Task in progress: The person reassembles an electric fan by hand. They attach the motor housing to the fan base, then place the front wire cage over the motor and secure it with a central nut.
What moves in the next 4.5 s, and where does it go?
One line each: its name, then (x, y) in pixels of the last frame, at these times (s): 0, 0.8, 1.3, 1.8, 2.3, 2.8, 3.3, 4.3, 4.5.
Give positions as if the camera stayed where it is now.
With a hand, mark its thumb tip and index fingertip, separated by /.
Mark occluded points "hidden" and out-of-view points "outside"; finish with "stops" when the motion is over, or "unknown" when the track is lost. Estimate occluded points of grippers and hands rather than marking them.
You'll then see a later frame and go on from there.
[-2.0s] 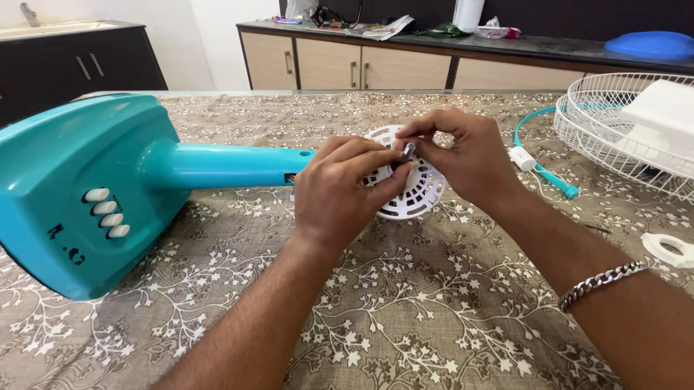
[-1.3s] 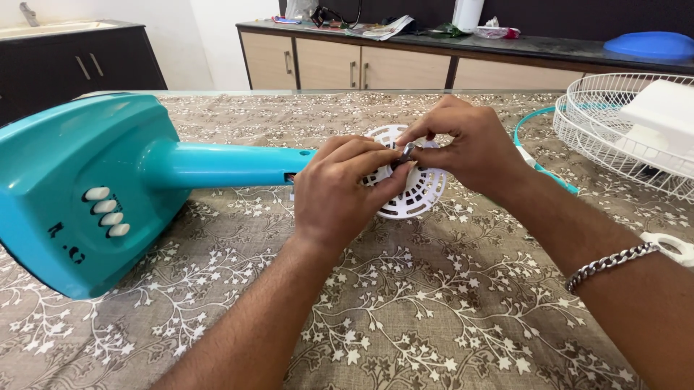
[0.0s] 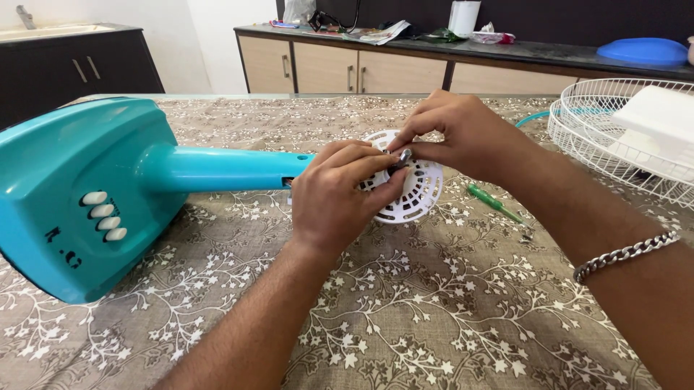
green screwdriver: (491, 202) (491, 202) (491, 202) (491, 202) (491, 202) (491, 202) (491, 202) (456, 79) (445, 101)
right hand: (408, 158)/(395, 147) (409, 165)/(391, 153) (408, 160)/(396, 147) (408, 159)/(405, 138) (407, 160)/(385, 143) (404, 159)/(401, 148) (498, 149)/(504, 151) (461, 72)/(466, 64) (440, 103)/(452, 89)

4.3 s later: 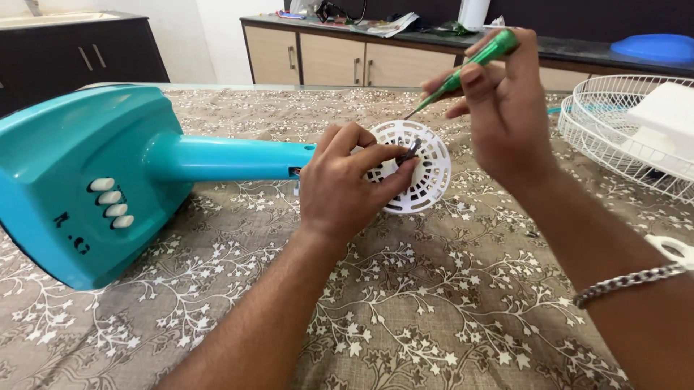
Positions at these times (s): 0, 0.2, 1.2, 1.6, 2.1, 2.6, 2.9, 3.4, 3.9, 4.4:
green screwdriver: (464, 71) (452, 94) (439, 107) (419, 103) (414, 105) (421, 109) (421, 103) (417, 102) (421, 100) (415, 115)
right hand: (469, 64)/(474, 56) (448, 96)/(460, 82) (428, 110)/(443, 91) (415, 103)/(414, 63) (422, 99)/(410, 78) (405, 111)/(406, 81) (410, 95)/(411, 68) (426, 90)/(410, 72) (415, 95)/(422, 67) (420, 100)/(406, 82)

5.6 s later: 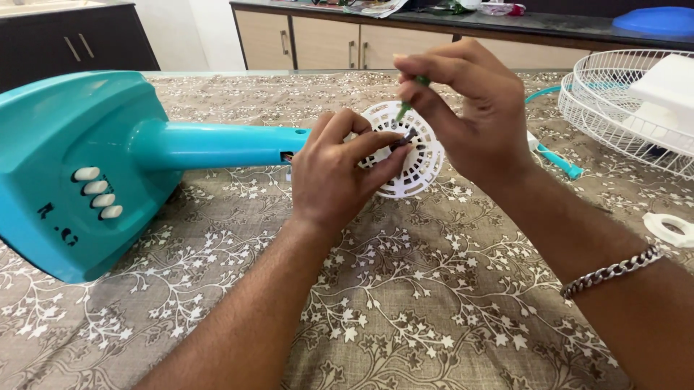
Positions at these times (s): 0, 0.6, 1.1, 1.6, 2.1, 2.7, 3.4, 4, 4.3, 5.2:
green screwdriver: (410, 97) (409, 88) (400, 96) (436, 55) (533, 161) (544, 190) (528, 102) (460, 136) (464, 136) (451, 161)
small metal screw: hidden hidden hidden hidden (527, 213) (524, 215) (492, 119) (418, 149) stops
right hand: (405, 89)/(404, 64) (408, 86)/(415, 65) (397, 102)/(388, 68) (428, 55)/(429, 25) (510, 196)/(520, 191) (526, 217)/(537, 209) (502, 115)/(502, 121) (426, 154)/(424, 148) (433, 147)/(427, 141) (420, 153)/(430, 145)

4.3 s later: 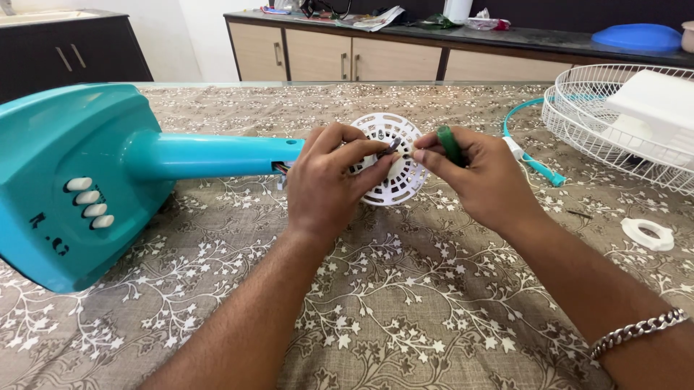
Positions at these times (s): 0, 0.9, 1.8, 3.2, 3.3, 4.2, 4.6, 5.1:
green screwdriver: (452, 147) (440, 171) (438, 170) (443, 168) (443, 168) (453, 168) (444, 170) (446, 171)
right hand: (423, 158)/(417, 152) (411, 163)/(420, 156) (409, 168)/(406, 154) (410, 167)/(414, 158) (408, 166)/(413, 157) (411, 165)/(412, 153) (407, 172)/(410, 148) (409, 173)/(417, 166)

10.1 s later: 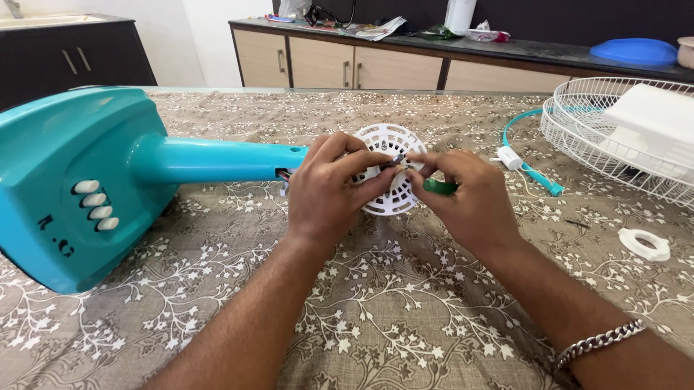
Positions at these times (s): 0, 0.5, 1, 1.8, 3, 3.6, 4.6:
green screwdriver: (441, 187) (445, 174) (468, 118) (458, 130) (434, 141) stops
right hand: (409, 183)/(412, 163) (406, 180)/(414, 170) (459, 111)/(469, 71) (453, 127)/(458, 119) (443, 143)/(440, 114) (425, 148)/(433, 120) (438, 148)/(445, 108)

